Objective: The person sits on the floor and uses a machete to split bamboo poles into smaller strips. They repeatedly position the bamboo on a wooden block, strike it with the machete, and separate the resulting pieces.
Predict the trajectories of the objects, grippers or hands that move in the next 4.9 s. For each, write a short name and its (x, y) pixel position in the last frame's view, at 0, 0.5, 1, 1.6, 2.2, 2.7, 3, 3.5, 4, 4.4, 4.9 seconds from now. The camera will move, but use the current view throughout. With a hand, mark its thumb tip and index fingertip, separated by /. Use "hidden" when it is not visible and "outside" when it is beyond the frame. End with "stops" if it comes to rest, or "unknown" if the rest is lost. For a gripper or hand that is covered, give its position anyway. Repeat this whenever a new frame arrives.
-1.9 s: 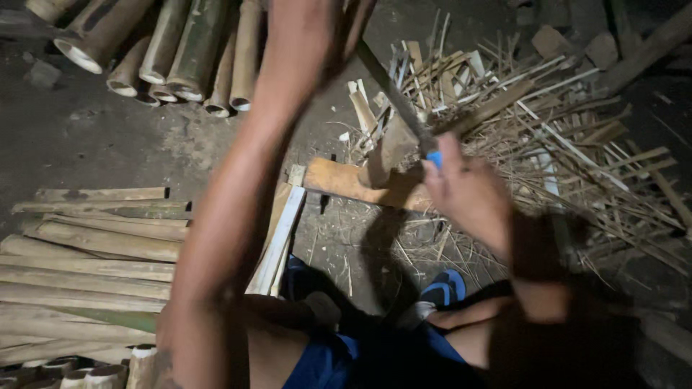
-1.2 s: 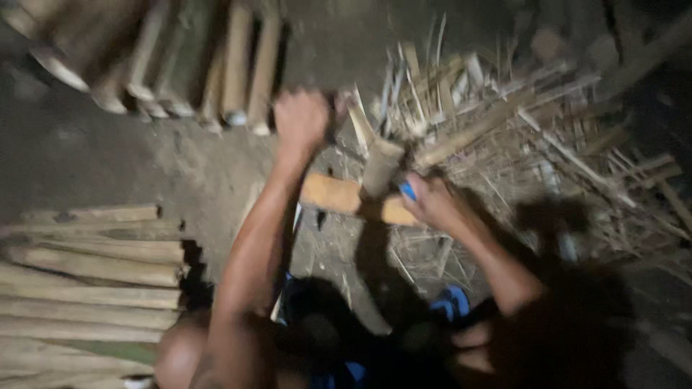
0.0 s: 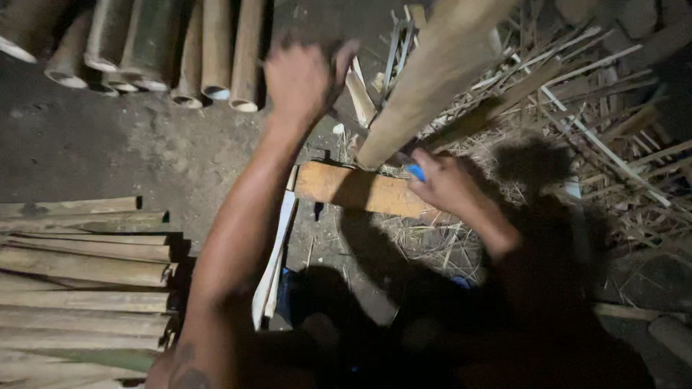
machete with blue handle: (351, 128) (383, 165) (367, 161) (377, 158) (356, 160) (367, 166) (421, 114) (409, 114) (432, 67) (369, 163) (379, 150)
wide bamboo piece: (427, 76) (371, 117) (326, 134) (359, 128) (295, 165) (323, 151) (308, 163) (308, 153) (326, 139) (331, 122) (347, 122)
narrow bamboo strip: hidden hidden (376, 112) (376, 112) (378, 119) (379, 127) (389, 127) stops
left hand: (342, 69)/(322, 67) (358, 103)/(354, 78) (291, 77)/(291, 66) (349, 81)/(342, 41) (224, 137)/(217, 117) (269, 85)/(297, 86) (230, 127)/(249, 122) (270, 122)/(240, 93) (322, 97)/(265, 62) (328, 88)/(299, 51) (350, 81)/(324, 49)
right hand: (419, 193)/(424, 182) (392, 209)/(394, 195) (359, 207)/(365, 208) (396, 204)/(397, 182) (354, 218)/(362, 213) (369, 212)/(371, 210) (434, 184)/(437, 169) (415, 185)/(424, 165) (410, 166)/(424, 153) (386, 209)/(393, 204) (392, 192)/(399, 185)

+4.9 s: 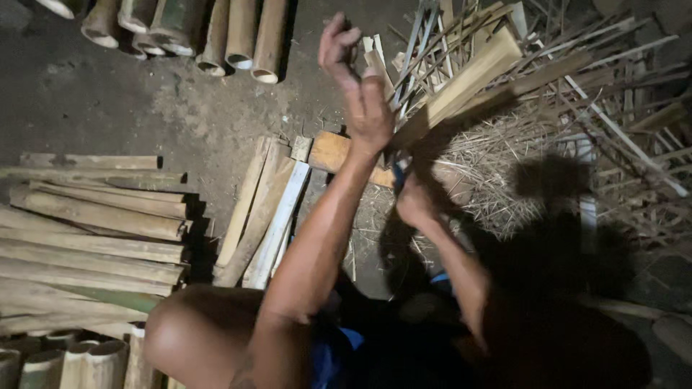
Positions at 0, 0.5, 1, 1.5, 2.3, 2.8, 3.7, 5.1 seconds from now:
machete with blue handle: (393, 146) (394, 178) (394, 182) (380, 146) (385, 169) (389, 163) (387, 176) (387, 171)
wide bamboo piece: (368, 110) (375, 136) (339, 136) (362, 151) (353, 153) (355, 152) (343, 160) (347, 137)
left hand: (373, 72)/(352, 39) (375, 87)/(361, 52) (301, 85)/(286, 66) (361, 125)/(350, 118) (336, 120)/(332, 117) (337, 106)/(336, 103) (311, 118)/(311, 118) (331, 109)/(319, 96)
right hand: (402, 187)/(410, 182) (399, 212)/(407, 201) (398, 220)/(411, 211) (404, 208)/(397, 211) (394, 200)/(394, 207) (402, 204)/(401, 209) (402, 210)/(401, 218) (393, 207)/(398, 220)

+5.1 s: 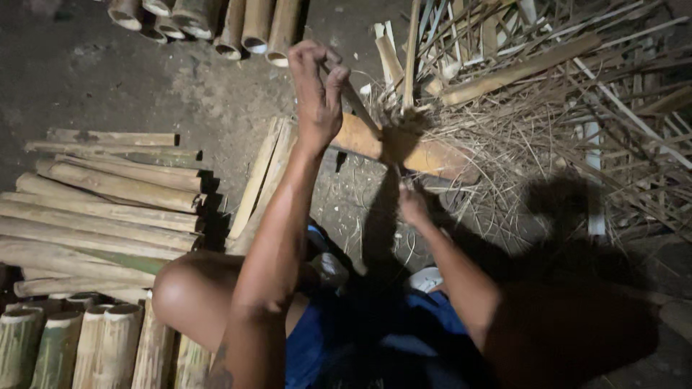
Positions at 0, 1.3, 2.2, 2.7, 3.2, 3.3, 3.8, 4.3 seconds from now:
machete with blue handle: (394, 151) (394, 148) (444, 159) (410, 165) (355, 144) (382, 155) (384, 152) (379, 133)
wide bamboo piece: (355, 105) (338, 105) (365, 108) (375, 107) (340, 127) (338, 130) (348, 124) (352, 108)
left hand: (340, 76)/(329, 63) (311, 63)/(300, 61) (336, 86)/(333, 68) (383, 116)/(380, 108) (301, 88)/(307, 90) (298, 92)/(305, 97) (307, 91)/(318, 91) (353, 86)/(324, 64)
right hand: (399, 187)/(403, 200) (392, 177)/(393, 185) (434, 198)/(434, 213) (410, 199)/(413, 202) (377, 193)/(377, 192) (384, 188)/(385, 194) (391, 194)/(392, 193) (401, 185)/(399, 194)

